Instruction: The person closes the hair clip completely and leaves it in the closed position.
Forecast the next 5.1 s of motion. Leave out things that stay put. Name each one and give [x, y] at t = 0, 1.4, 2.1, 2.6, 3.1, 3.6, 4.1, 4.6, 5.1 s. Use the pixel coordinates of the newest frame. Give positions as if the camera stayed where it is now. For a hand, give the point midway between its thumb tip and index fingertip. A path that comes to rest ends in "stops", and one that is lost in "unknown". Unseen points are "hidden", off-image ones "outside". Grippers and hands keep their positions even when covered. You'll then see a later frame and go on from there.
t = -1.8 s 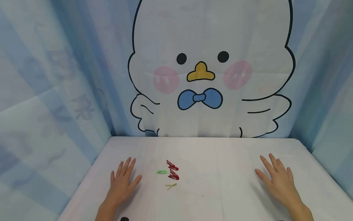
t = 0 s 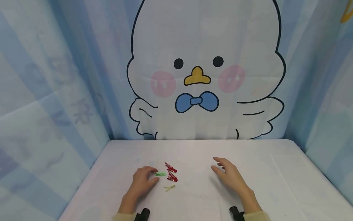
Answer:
green snap hair clip: [161, 174] [165, 175] [176, 171] [186, 172] [187, 173] [189, 172] stops
left hand: [160, 174] [165, 175] [176, 171] [185, 171] [188, 172] [188, 170] [188, 171] [189, 169] [187, 169]
right hand: [213, 162] [204, 164] [200, 164] [194, 167] [192, 171] stops

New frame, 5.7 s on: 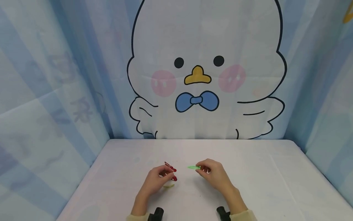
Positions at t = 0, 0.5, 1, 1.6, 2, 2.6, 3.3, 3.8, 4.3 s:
green snap hair clip: [194, 168] [200, 163] [207, 160] [217, 160] [219, 160] [220, 161] stops
yellow snap hair clip: [169, 186] [169, 186] [169, 186] [169, 186] [169, 186] [170, 186] [170, 183] [171, 178] [176, 174]
left hand: [175, 172] [167, 173] [166, 181] [167, 184] [168, 185] [168, 185] [167, 182] [169, 177] [173, 173]
right hand: [197, 168] [203, 164] [210, 161] [219, 159] [221, 160] [222, 160] [223, 159] stops

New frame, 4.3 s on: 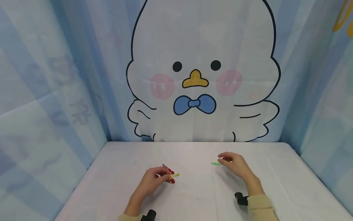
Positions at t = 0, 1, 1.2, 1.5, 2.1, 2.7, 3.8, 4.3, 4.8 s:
yellow snap hair clip: [174, 176] [184, 169] [185, 169] [188, 172] [188, 170] [188, 171] [188, 172] [192, 168] [200, 168]
left hand: [171, 175] [180, 166] [182, 166] [186, 168] [186, 168] [186, 169] [184, 169] [175, 171] [167, 173]
right hand: [219, 158] [201, 163] [197, 165] [194, 168] [194, 169] [194, 169] [190, 171] [195, 169] [202, 167]

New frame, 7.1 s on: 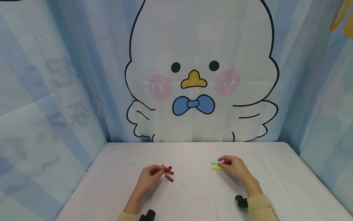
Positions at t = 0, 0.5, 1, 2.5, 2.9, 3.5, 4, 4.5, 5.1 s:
red snap hair clip: [167, 169] [173, 169] [178, 170] [187, 174] [185, 174] [185, 175] [186, 174] [186, 174] [188, 172]
left hand: [165, 170] [170, 168] [175, 168] [183, 170] [183, 172] [183, 173] [184, 173] [183, 171] [174, 172]
right hand: [219, 163] [211, 164] [200, 168] [191, 172] [190, 173] [190, 174] [190, 173] [189, 174] [191, 173]

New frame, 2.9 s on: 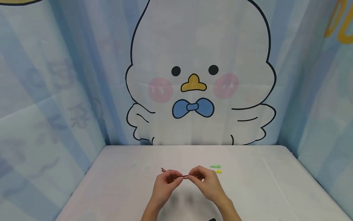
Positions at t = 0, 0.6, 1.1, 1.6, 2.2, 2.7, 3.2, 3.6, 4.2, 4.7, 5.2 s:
red snap hair clip: [185, 176] [185, 177] [187, 176] [186, 176] [189, 174] [197, 174] [205, 172] [208, 171] [214, 173] [217, 175] [217, 177]
left hand: [183, 174] [183, 175] [184, 175] [183, 173] [174, 175] [167, 175] stops
right hand: [190, 175] [190, 176] [190, 175] [189, 176] [191, 175] [198, 174] [206, 172] [210, 171] [216, 172] [220, 175] [220, 176]

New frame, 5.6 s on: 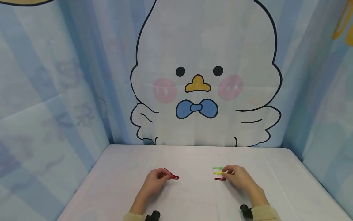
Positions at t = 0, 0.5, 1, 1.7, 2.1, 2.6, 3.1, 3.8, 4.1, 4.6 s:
red snap hair clip: [174, 177] [178, 177] [184, 175] [187, 174] [189, 174] stops
left hand: [171, 175] [174, 174] [180, 172] [185, 171] [186, 172] stops
right hand: [223, 173] [213, 171] [199, 170] [191, 174] [192, 173] [193, 173] [193, 174] stops

